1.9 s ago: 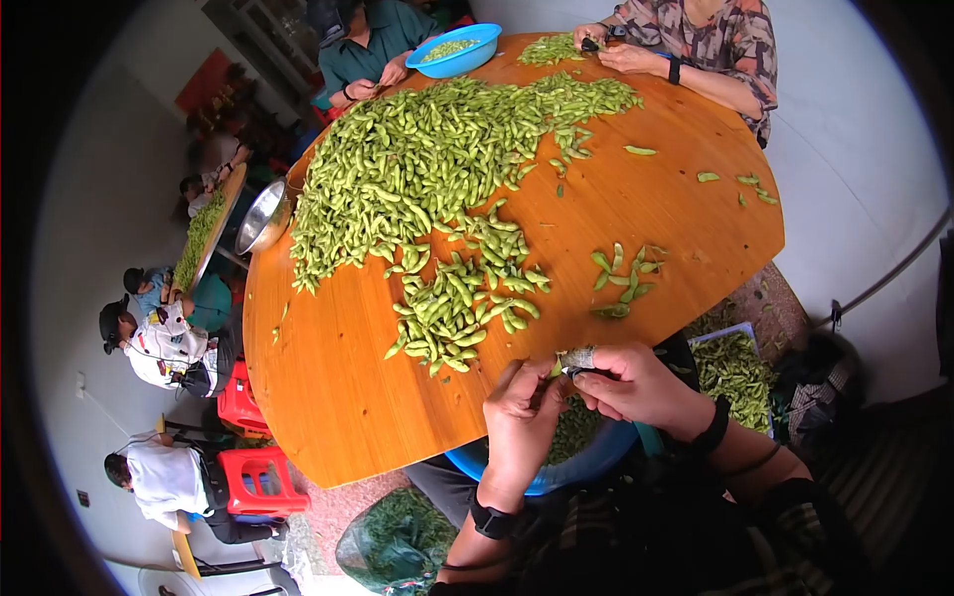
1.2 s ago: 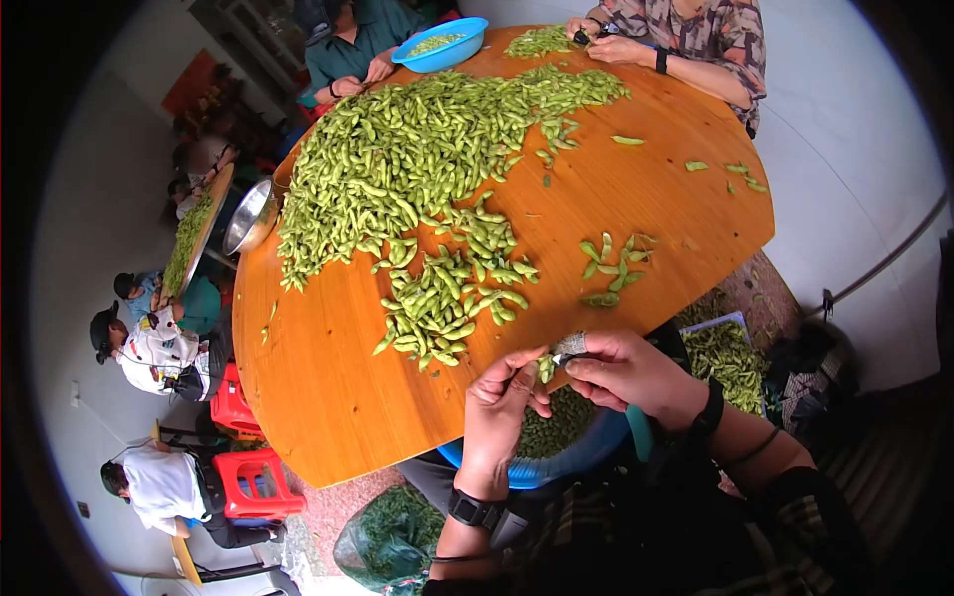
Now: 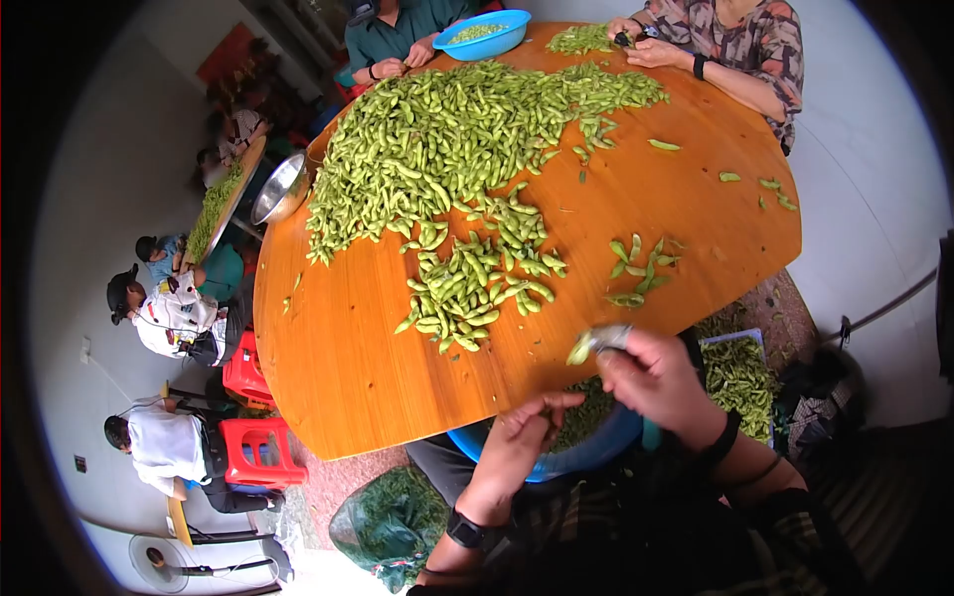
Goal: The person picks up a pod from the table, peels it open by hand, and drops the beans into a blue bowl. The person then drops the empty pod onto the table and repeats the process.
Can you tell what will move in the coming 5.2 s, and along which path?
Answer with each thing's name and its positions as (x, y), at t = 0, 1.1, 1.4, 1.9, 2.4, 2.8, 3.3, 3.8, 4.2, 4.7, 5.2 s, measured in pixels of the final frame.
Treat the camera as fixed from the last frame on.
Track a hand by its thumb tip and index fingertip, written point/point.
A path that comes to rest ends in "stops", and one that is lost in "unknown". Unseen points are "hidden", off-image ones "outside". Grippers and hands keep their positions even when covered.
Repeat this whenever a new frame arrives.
small knife with teal handle: (637, 390) (622, 383) (616, 388) (631, 390) (621, 392) (686, 300) (635, 377) (625, 393) (628, 393) (617, 391) (601, 382)
green soybean pod: (580, 350) (645, 277) stops
green soybean pod: hidden (558, 340) (564, 349) (559, 357) (558, 374) (656, 264) hidden hidden hidden hidden hidden
green soybean pod: hidden (535, 317) (535, 317) (535, 317) (535, 317) (535, 317) (564, 336) (571, 356) (561, 363) (540, 356) (556, 361)
left hand: (549, 426)/(575, 398) (560, 351)/(556, 316) (561, 360)/(559, 321) (564, 368)/(573, 342) (540, 377)/(548, 367) (523, 394)/(532, 372) (561, 351)/(562, 329) (569, 370)/(570, 333) (547, 363)/(565, 344) (543, 356)/(551, 338) (541, 350)/(556, 341)
right hand: (606, 357)/(590, 341) (581, 353)/(585, 366) (581, 365)/(581, 376) (591, 365)/(582, 372) (587, 379)/(575, 371) (663, 284)/(670, 289) (593, 351)/(593, 367) (589, 368)/(583, 375) (586, 370)/(577, 377) (581, 357)/(563, 347) (561, 369)/(571, 364)

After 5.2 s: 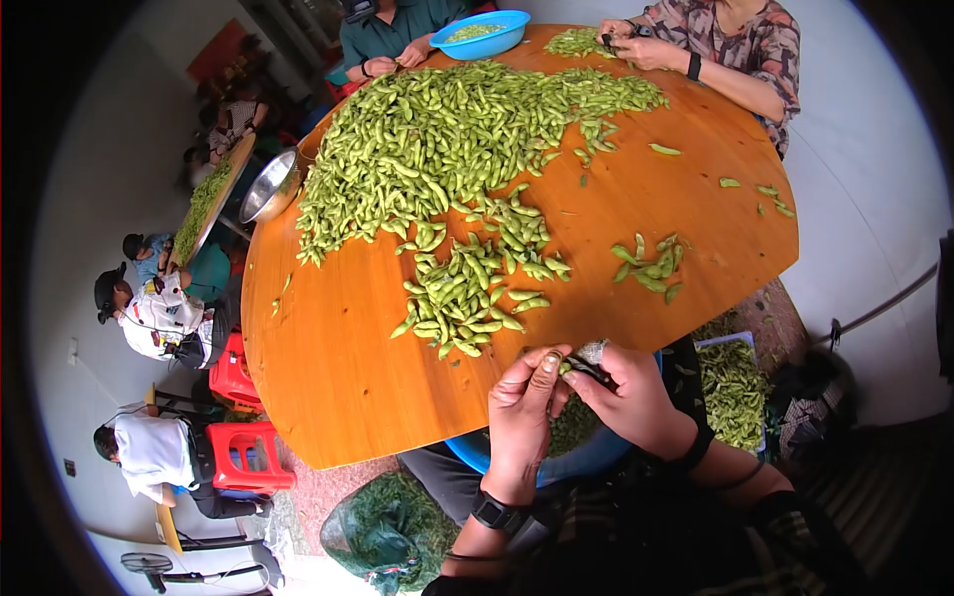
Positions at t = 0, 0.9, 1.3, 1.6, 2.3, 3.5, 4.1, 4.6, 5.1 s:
small knife with teal handle: (611, 387) (624, 373) (674, 318) (630, 367) (634, 397) (630, 411) (621, 404) (623, 407) (680, 330)
green soybean pod: (563, 367) (575, 363) (642, 276) (641, 290) (641, 290) (641, 290) (641, 290) (641, 290) hidden
green soybean pod: hidden hidden hidden (558, 326) (570, 358) (575, 373) (568, 395) (571, 400) (628, 251)
left hand: (550, 356)/(564, 346) (570, 397)/(573, 396) (499, 335)/(507, 307) (553, 344)/(549, 324) (565, 376)/(565, 351) (577, 385)/(573, 356) (557, 395)/(572, 396) (560, 413)/(580, 411) (512, 368)/(511, 351)
right hand: (570, 375)/(579, 370) (594, 366)/(610, 370) (655, 304)/(652, 293) (588, 349)/(590, 362) (589, 369)/(582, 376) (583, 381)/(585, 383) (577, 389)/(585, 392) (581, 394)/(584, 396) (665, 294)/(649, 269)

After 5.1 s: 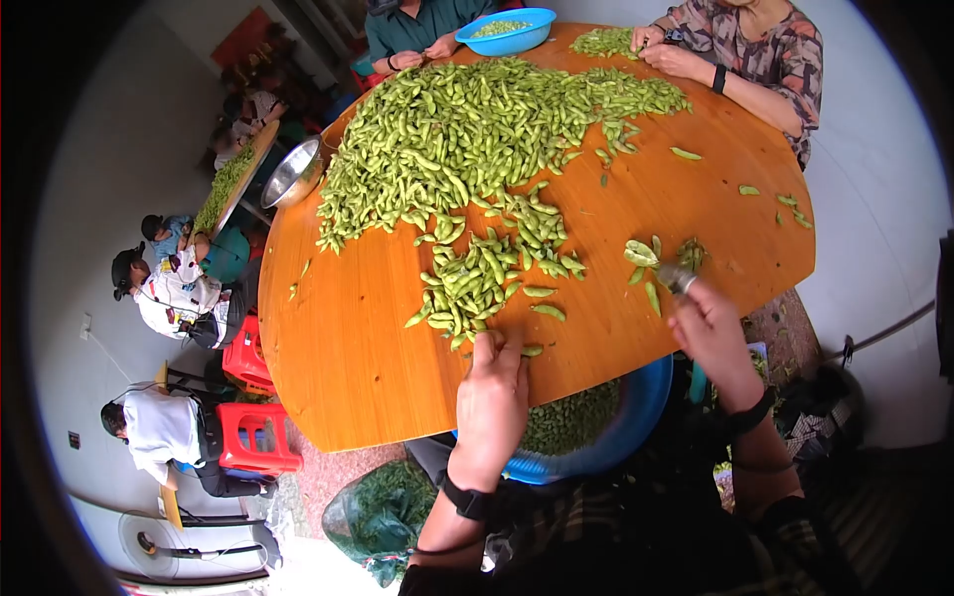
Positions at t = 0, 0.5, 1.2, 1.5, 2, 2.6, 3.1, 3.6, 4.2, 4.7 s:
small knife with teal handle: (690, 335) (631, 412) (643, 423) (631, 406) hidden hidden hidden (622, 414) (643, 378) (658, 350)
green soybean pod: (526, 350) (569, 372) (575, 388) (578, 382) (580, 393) (584, 392) (586, 397) (572, 392) (599, 352) (605, 325)
green soybean pod: (549, 311) (549, 311) (549, 311) (549, 311) (549, 311) (549, 311) (549, 311) (549, 311) (549, 311) (572, 327)
left hand: (522, 363)/(522, 346) (572, 392)/(571, 356) (568, 389)/(580, 362) (563, 385)/(565, 378) (568, 378)/(576, 365) (577, 380)/(583, 361) (582, 380)/(587, 365) (574, 394)/(577, 379) (551, 403)/(559, 392) (568, 338)/(569, 319)
right hand: (678, 299)/(663, 273) (595, 385)/(595, 405) (604, 390)/(596, 399) (611, 392)/(603, 385) (597, 412)/(598, 407) (606, 410)/(616, 409) (602, 403)/(591, 386) (598, 402)/(582, 385) (621, 361)/(610, 345) (631, 338)/(623, 340)

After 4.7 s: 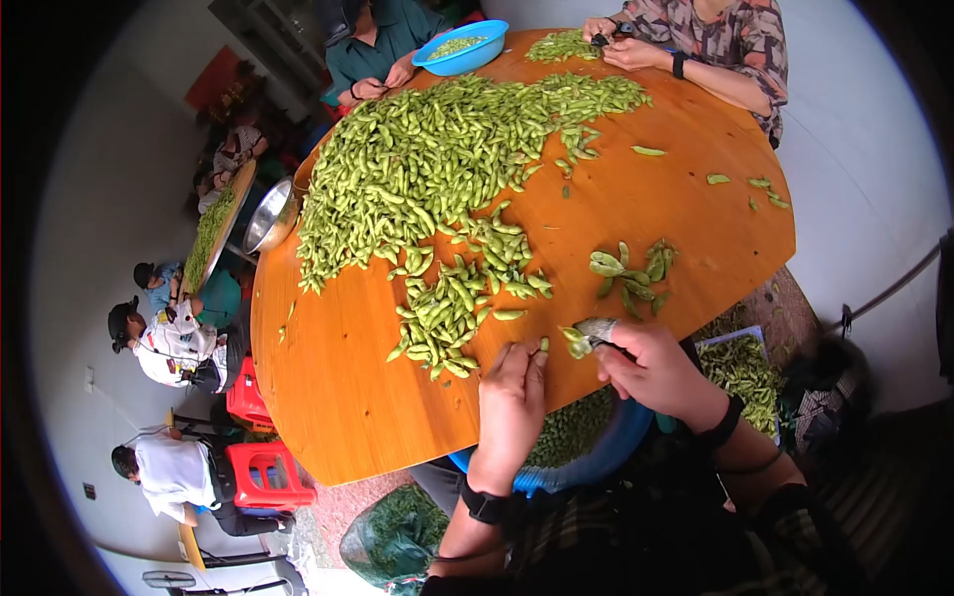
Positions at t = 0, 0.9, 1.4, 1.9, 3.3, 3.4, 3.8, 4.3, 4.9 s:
small knife with teal handle: (629, 362) (629, 404) (627, 422) (609, 400) (629, 372) (621, 379) (614, 412) (597, 427) (597, 440)
green soybean pod: (575, 341) (608, 292) stops
green soybean pod: (543, 347) (562, 374) (563, 385) (554, 386) (569, 342) stops
green soybean pod: (508, 314) (508, 314) (508, 314) (508, 314) (517, 320) (538, 333) (548, 373) (549, 394) (544, 394)
left hand: (538, 359)/(537, 340) (566, 389)/(558, 349) (568, 400)/(569, 365) (539, 385)/(556, 372) (506, 331)/(510, 313) (537, 351)/(534, 334) (550, 388)/(545, 361) (546, 403)/(543, 389) (533, 394)/(545, 385)
right hand: (599, 353)/(592, 355) (586, 387)/(594, 406) (584, 391)/(574, 397) (577, 394)/(571, 393) (594, 350)/(587, 355) (582, 351)/(574, 359) (568, 386)/(568, 400) (563, 403)/(550, 400) (560, 397)/(549, 402)

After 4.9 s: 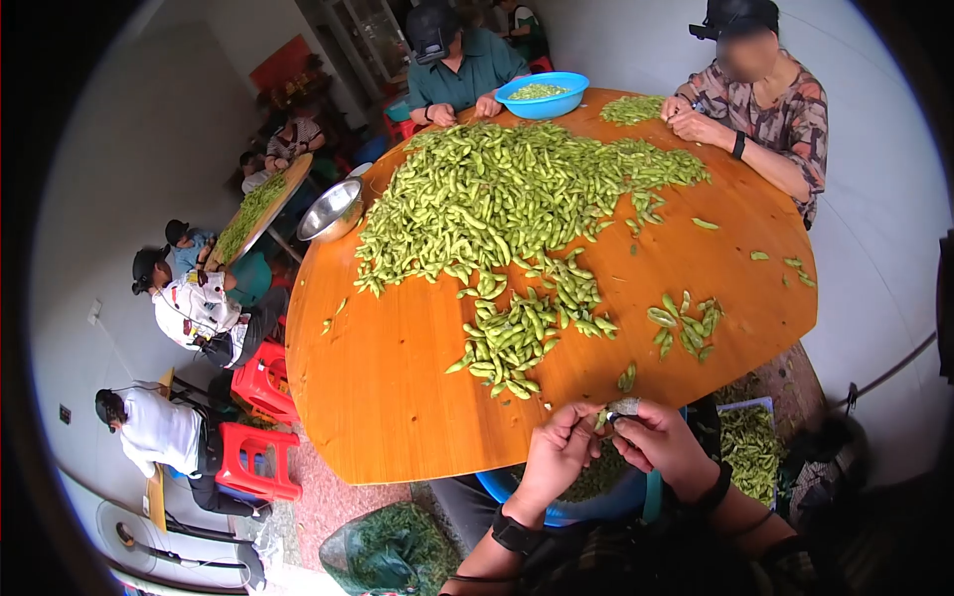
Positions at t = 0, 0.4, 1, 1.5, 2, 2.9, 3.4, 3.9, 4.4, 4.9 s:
small knife with teal handle: (647, 462) (650, 443) (641, 449) (663, 472) (661, 472) (685, 428) (702, 416) (755, 395) (798, 432) (735, 419)
green soybean pod: (602, 420) (596, 410) (599, 420) (607, 419) (604, 422) (643, 371) (671, 356) hidden hidden hidden
bunch of empty pod shells: (687, 325) (687, 325) (687, 325) (687, 325) (687, 325) (687, 325) (687, 325) (691, 324) (781, 333) (774, 338)
left hand: (594, 419)/(604, 413) (604, 414)/(602, 400) (597, 419)/(606, 400) (600, 431)/(603, 400) (596, 438)/(607, 406) (582, 434)/(597, 409) (603, 447)/(620, 426) (671, 333)/(652, 303) (761, 355)/(771, 329) (578, 366)/(585, 345)
right hand: (621, 422)/(609, 426) (616, 422)/(607, 411) (617, 437)/(610, 421) (628, 425)/(615, 431) (626, 433)/(616, 437) (665, 380)/(656, 381) (688, 365)/(679, 366) (759, 340)/(751, 345) (814, 381)/(804, 399) (717, 382)/(705, 376)

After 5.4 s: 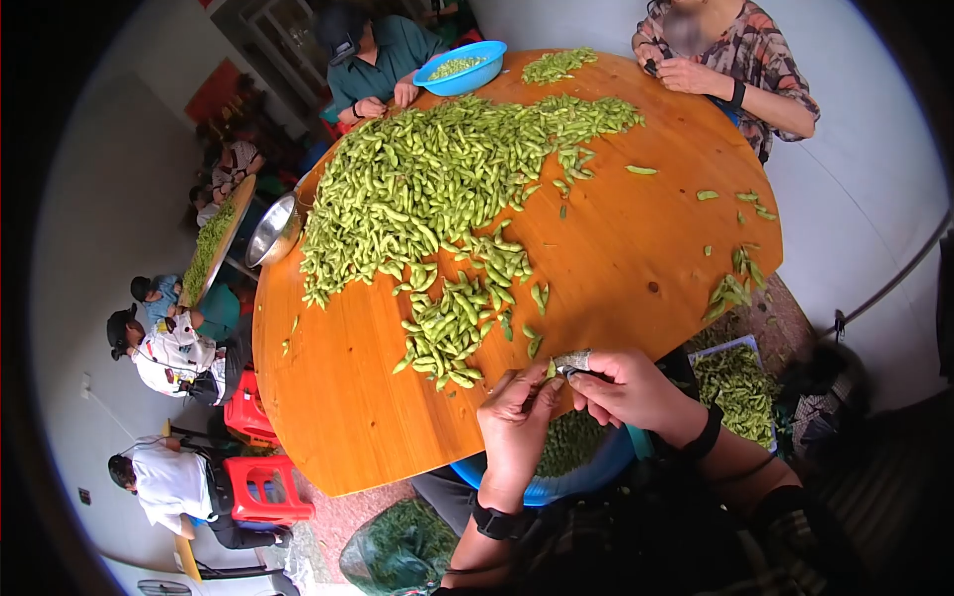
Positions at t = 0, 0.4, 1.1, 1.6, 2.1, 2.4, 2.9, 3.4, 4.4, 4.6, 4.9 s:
small knife with teal handle: (623, 408) (620, 420) (603, 401) (612, 410) (609, 412) (606, 409) (610, 408) (600, 409) (590, 417) (600, 419) (599, 417)
green soybean pod: (552, 368) (556, 377) (550, 376) (538, 373) (545, 380) (545, 381) (536, 387) (539, 366) (524, 372) (531, 371) (531, 370)
left hand: (552, 385)/(548, 366) (554, 388)/(552, 372) (539, 379)/(540, 363) (541, 380)/(534, 353) (547, 390)/(539, 357) (545, 392)/(538, 357) (531, 383)/(543, 362) (534, 380)/(540, 369) (516, 381)/(517, 375) (537, 390)/(524, 381) (524, 383)/(520, 380)
right hand: (574, 382)/(576, 395) (574, 384)/(565, 389) (565, 384)/(555, 371) (567, 380)/(563, 390) (564, 395)/(561, 405) (562, 390)/(556, 387) (561, 385)/(547, 389) (563, 370)/(548, 366) (545, 386)/(535, 387) stops

